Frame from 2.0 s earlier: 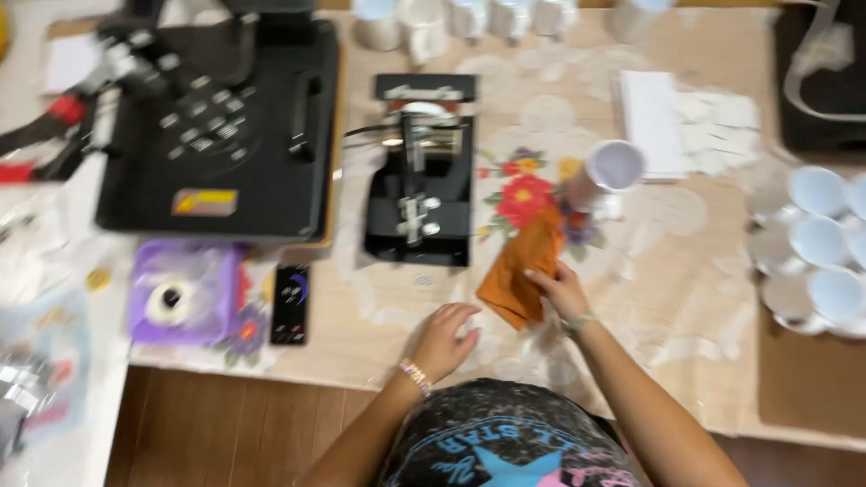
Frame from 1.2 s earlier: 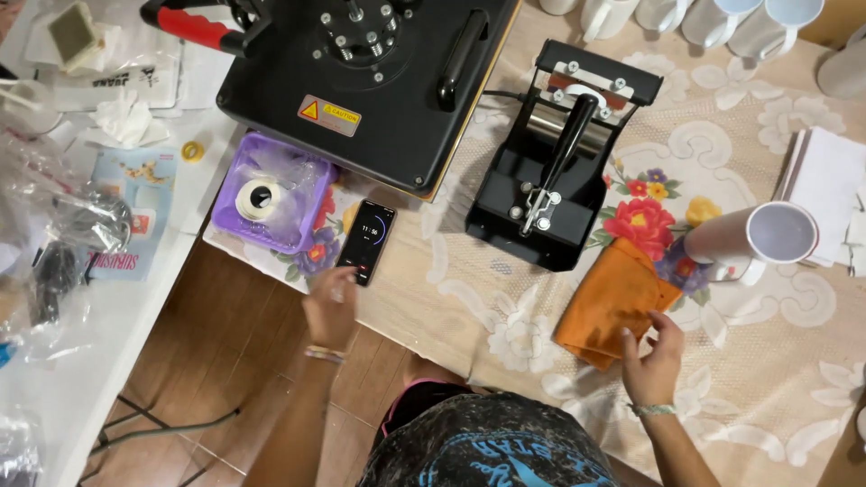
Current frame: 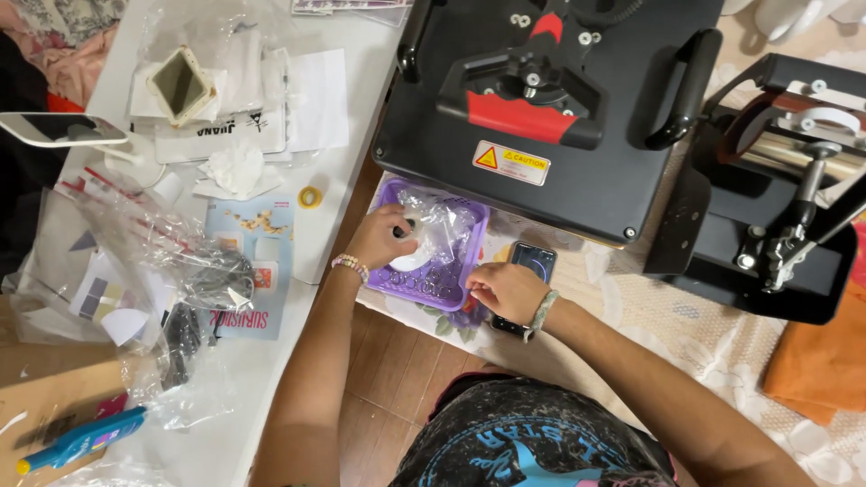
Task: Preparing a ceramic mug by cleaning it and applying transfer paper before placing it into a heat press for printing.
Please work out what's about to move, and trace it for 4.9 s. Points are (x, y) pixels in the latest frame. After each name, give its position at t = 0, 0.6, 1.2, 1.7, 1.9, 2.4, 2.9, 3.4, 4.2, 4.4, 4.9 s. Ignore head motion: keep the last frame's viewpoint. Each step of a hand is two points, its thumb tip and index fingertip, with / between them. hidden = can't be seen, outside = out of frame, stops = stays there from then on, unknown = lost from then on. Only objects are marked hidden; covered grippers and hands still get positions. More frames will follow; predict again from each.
white tape roll with clear plastic bag: (410, 238) (414, 257) (416, 267) (429, 264) (414, 256) (376, 233) (390, 235) (378, 245) (374, 246) (380, 243) (440, 247)
small white tape strip: hidden hidden hidden hidden hidden (436, 253) hidden hidden hidden hidden (634, 299)
left hand: (417, 248)/(408, 234) (428, 288)/(432, 279) (431, 289)/(403, 254) (426, 284)/(436, 243) (422, 278)/(414, 238) (392, 248)/(363, 208) (396, 242)/(365, 202) (388, 254)/(353, 215) (387, 249)/(356, 218) (394, 245)/(364, 220) (429, 270)/(417, 229)
right hand: (475, 293)/(473, 290) (447, 250)/(438, 235) (449, 274)/(441, 265) (447, 276)/(441, 243) (473, 244)/(471, 225) (465, 267)/(460, 263) (408, 271)/(405, 266) (413, 258)/(409, 260) (412, 261)/(409, 259) (413, 261)/(414, 261) (633, 302)/(636, 294)

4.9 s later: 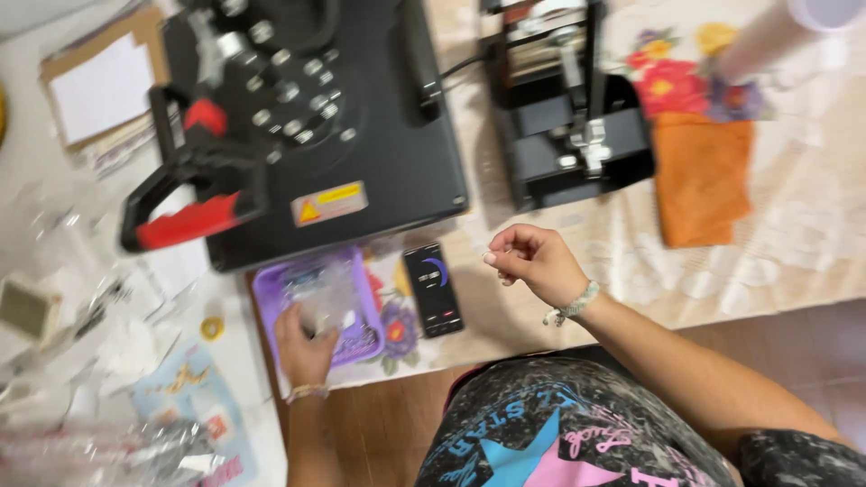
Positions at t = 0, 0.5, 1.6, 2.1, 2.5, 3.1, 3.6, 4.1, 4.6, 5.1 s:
white tape roll with clear plastic bag: (319, 311) (331, 330) (338, 336) stops
small white tape strip: (489, 257) outside (814, 170) (836, 142) outside outside outside outside outside outside
left hand: (335, 331)/(298, 305) (375, 345)/(317, 319) (821, 177)/(805, 171) (836, 150)/(825, 154) outside outside/(865, 171) outside outside outside outside
right hand: (491, 259)/(491, 250) outside outside outside outside outside outside outside outside outside

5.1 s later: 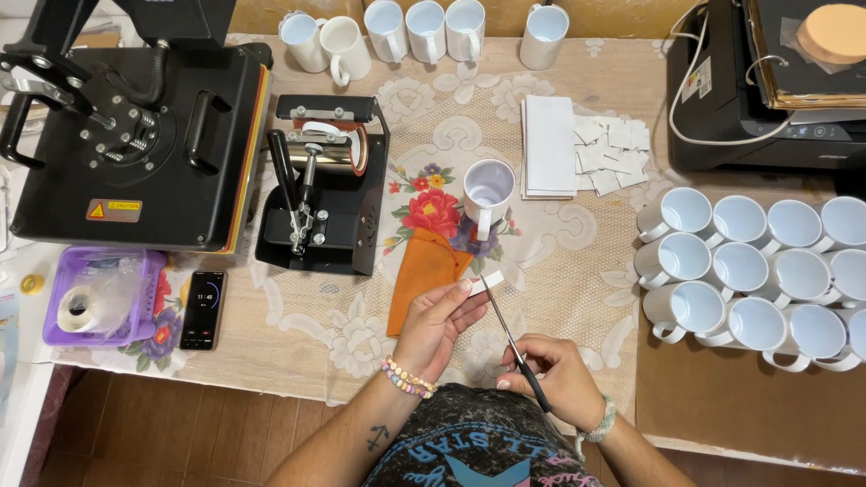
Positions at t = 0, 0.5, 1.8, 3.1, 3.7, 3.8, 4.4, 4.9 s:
small white tape strip: (483, 283) (493, 285) (499, 313) (506, 332) (508, 333) (508, 333) (507, 336) (501, 323)
black-handled scissors: (516, 352) (531, 344) (536, 315) stops
left hand: (468, 289)/(479, 282) (478, 288)/(483, 288) (499, 312)/(498, 308) (505, 335)/(507, 328) (505, 337)/(508, 330) (505, 338)/(508, 331) (503, 340)/(507, 331) (499, 329)/(505, 319)
right hand: (495, 380)/(503, 369) (504, 367)/(518, 366) (514, 313)/(512, 292) (510, 328)/(508, 320) (510, 329)/(507, 318) (509, 329)/(507, 319) (508, 332)/(502, 326) (504, 321)/(497, 314)

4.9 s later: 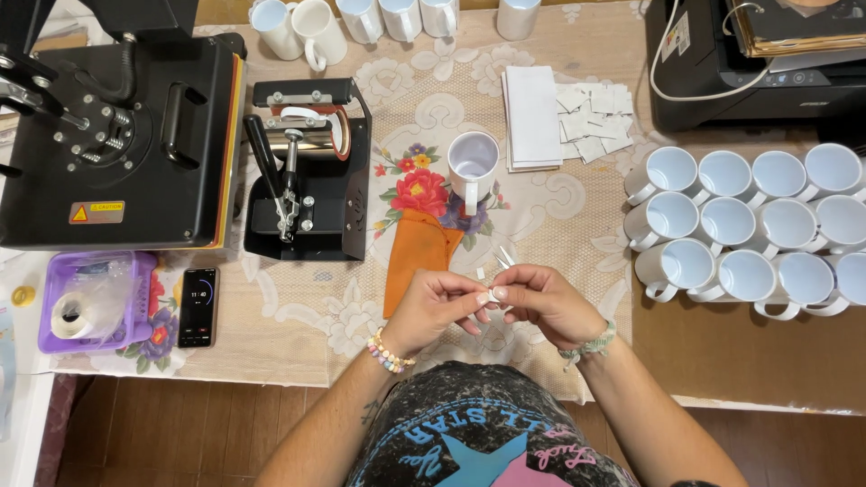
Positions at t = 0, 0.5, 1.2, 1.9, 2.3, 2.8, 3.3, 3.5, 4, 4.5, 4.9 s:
small white tape strip: (491, 295) (483, 288) (485, 291) (485, 292) (484, 294) (477, 296) (488, 249) (493, 232) (503, 189) (516, 199) (539, 194)
tall white mug with paper wrap: (472, 165) (472, 165) (472, 165) (472, 165) (472, 165) (472, 165) (472, 165) (468, 167) (449, 267) (458, 302) (441, 299)
left hand: (488, 301)/(494, 291) (480, 293)/(485, 282) (482, 294)/(488, 287) (481, 296)/(488, 289) (483, 292)/(487, 292) (444, 301)/(450, 304) (355, 379)/(348, 375) (386, 349)/(382, 335) (450, 267)/(422, 206) (467, 299)/(467, 233) (470, 314)/(433, 223)
right hand: (494, 293)/(487, 288) (486, 285)/(479, 281) (488, 288)/(485, 282) (489, 289)/(484, 283) (488, 294)/(483, 285) (492, 291)/(489, 293) (461, 222)/(500, 188) (463, 209)/(491, 183) (497, 244)/(511, 192) (533, 264)/(522, 203) (547, 261)/(548, 254)

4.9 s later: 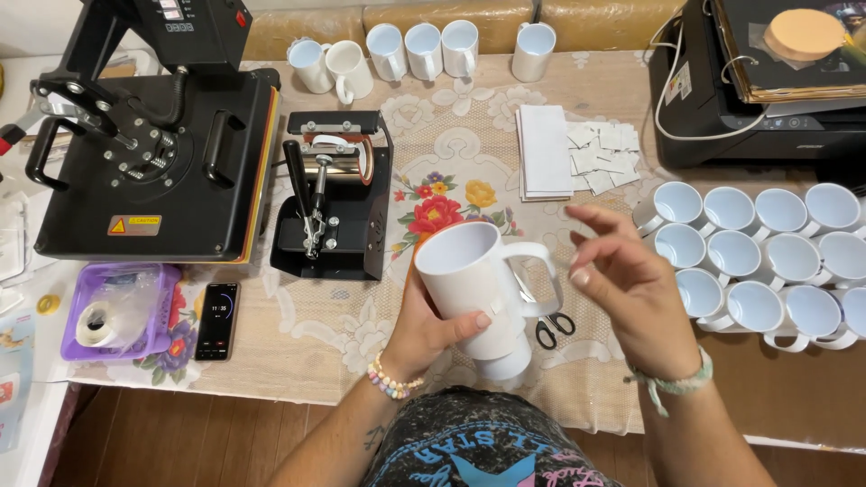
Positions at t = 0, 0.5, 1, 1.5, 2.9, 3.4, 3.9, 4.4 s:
small white tape strip: (559, 211) (548, 265) (537, 324) (511, 328) (494, 325) (501, 337) hidden hidden
tall white mug with paper wrap: (475, 298) (473, 300) (470, 294) (462, 288) (447, 290) (458, 296) (452, 293) (464, 308)
left hand: (494, 320)/(459, 237) (498, 338)/(451, 242) (486, 321)/(453, 242) (486, 326)/(436, 247) (470, 324)/(429, 249) (474, 328)/(429, 246) (470, 331)/(431, 270) (478, 345)/(450, 284)
right hand: (566, 272)/(566, 266) (524, 307)/(529, 310) (543, 338)/(550, 338) (526, 331)/(531, 326) (489, 387)/(502, 327) (511, 397)/(516, 344) (499, 304)/(496, 290) (501, 287)/(500, 280)

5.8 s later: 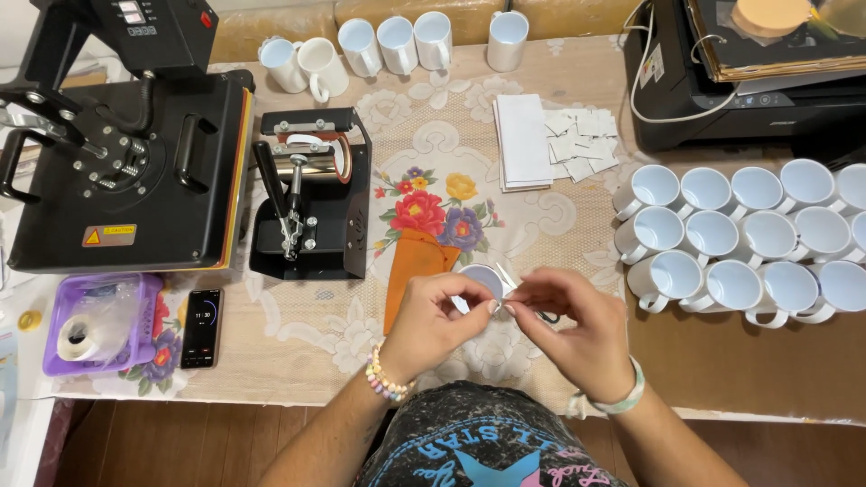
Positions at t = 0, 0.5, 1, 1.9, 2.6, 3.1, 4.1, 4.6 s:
small white tape piece: (497, 307) (514, 320) (518, 324) (510, 328) (502, 335) (499, 343) (482, 358) hidden
left hand: (493, 309)/(497, 299) (504, 327)/(509, 321) (509, 331)/(512, 328) (504, 335)/(506, 334) (500, 337)/(500, 342) (498, 343)/(498, 350) (479, 357)/(483, 361) (340, 406)/(338, 405)
right hand: (515, 309)/(521, 280) (530, 355)/(532, 344) (529, 354)/(530, 346) (527, 338)/(522, 332) (511, 346)/(517, 336) (517, 349)/(511, 336) (504, 353)/(494, 362) (517, 312)/(527, 257)

